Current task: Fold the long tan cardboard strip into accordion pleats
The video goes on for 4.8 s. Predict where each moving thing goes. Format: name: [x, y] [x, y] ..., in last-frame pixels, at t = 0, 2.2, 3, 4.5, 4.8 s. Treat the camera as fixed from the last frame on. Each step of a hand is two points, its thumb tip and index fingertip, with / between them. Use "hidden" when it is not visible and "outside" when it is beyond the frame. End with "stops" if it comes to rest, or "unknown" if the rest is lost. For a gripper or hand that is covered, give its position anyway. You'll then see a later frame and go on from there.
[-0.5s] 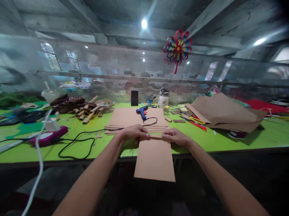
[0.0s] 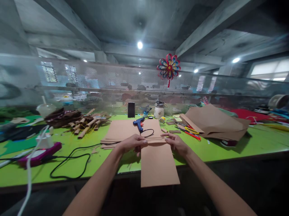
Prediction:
long tan cardboard strip: [158, 161] [154, 166] stops
left hand: [149, 143]/[143, 148] [144, 133]/[147, 136] [146, 150]/[144, 152] [144, 151]/[146, 156] [145, 151]/[144, 157]

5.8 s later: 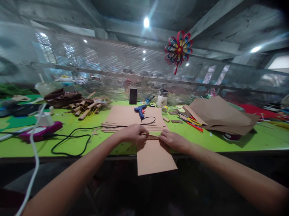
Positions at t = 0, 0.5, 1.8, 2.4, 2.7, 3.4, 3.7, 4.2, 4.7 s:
long tan cardboard strip: [155, 154] [157, 155] [150, 149] [149, 153] [148, 154] [150, 155] [154, 152] [152, 152] [151, 152]
left hand: [148, 137]/[145, 140] [156, 131]/[147, 137] [152, 131]/[146, 135] [151, 135]/[144, 139] [151, 136]/[145, 140] [152, 136]/[148, 140] [150, 132]/[143, 139] [149, 134]/[143, 139] [149, 135]/[147, 138]
right hand: [163, 141]/[162, 142] [168, 139]/[161, 134] [156, 128]/[161, 136] [156, 133]/[162, 140] [153, 136]/[158, 140] [151, 136]/[155, 140] [155, 134]/[158, 139] [154, 135]/[157, 139] [154, 135]/[156, 140]

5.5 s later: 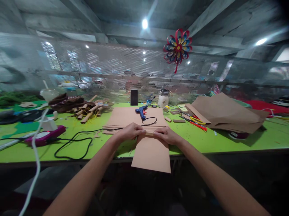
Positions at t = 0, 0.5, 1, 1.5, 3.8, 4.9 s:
left hand: [147, 132]/[142, 138] [147, 131]/[142, 136] [153, 135]/[149, 137] [151, 135]/[147, 138] [149, 123]/[150, 126] [147, 138]/[150, 137]

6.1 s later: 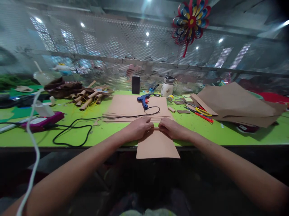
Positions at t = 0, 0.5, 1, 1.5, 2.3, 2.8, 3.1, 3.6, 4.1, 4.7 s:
long tan cardboard strip: [156, 144] [156, 143] [155, 143] [156, 142] [155, 142] [156, 143] [156, 143] [157, 144] [158, 147] [152, 132]
left hand: [151, 129]/[151, 130] [150, 127]/[147, 131] [146, 129]/[148, 131] [147, 128]/[146, 131] [145, 128]/[148, 128] [145, 132]/[147, 132] [148, 131]/[143, 134] [154, 130]/[151, 130] [155, 131]/[149, 132] [153, 118]/[151, 120]
right hand: [160, 129]/[161, 130] [162, 130]/[162, 131] [167, 130]/[167, 132] [166, 131]/[167, 129] [169, 132]/[168, 133] [168, 134]/[168, 134] [170, 135]/[169, 136] [168, 132]/[168, 135] [168, 132]/[166, 131] [159, 118]/[159, 120]

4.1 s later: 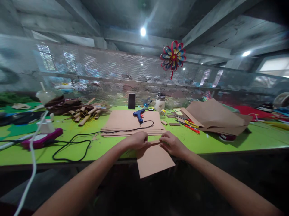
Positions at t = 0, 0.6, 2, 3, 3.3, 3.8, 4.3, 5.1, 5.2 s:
long tan cardboard strip: [154, 158] [148, 143] [146, 150] [147, 144] [148, 143] [149, 143] [152, 140] [155, 139] [154, 138]
left hand: [150, 143]/[145, 144] [148, 131]/[147, 133] [148, 137]/[148, 140] [144, 134]/[139, 139] [144, 132]/[138, 136] [144, 130]/[136, 134] [142, 129]/[137, 134] [146, 127]/[143, 130] [145, 127]/[143, 130]
right hand: [161, 143]/[160, 142] [154, 130]/[154, 133] [150, 137]/[151, 140] [154, 132]/[158, 137] [155, 130]/[159, 135] [157, 127]/[162, 132] [161, 124]/[162, 129] [166, 119]/[160, 121] [165, 121]/[159, 119]

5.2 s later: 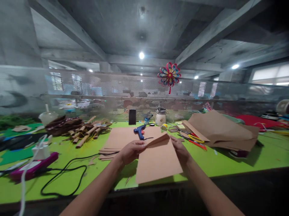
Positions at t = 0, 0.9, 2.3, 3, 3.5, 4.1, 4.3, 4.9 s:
long tan cardboard strip: [158, 160] [162, 187] [159, 183] stops
left hand: [147, 148]/[145, 150] [151, 151]/[153, 157] [153, 164]/[153, 167] [152, 165]/[151, 169] [151, 166]/[153, 167] [147, 166]/[148, 168] [147, 167]/[149, 169] [148, 169]/[150, 171]
right hand: [168, 140]/[162, 136] [168, 164]/[167, 167] [159, 165]/[157, 166] [164, 166]/[164, 169] [172, 167]/[171, 169] [166, 165]/[166, 166] [171, 167]/[170, 169] [170, 172]/[170, 171]

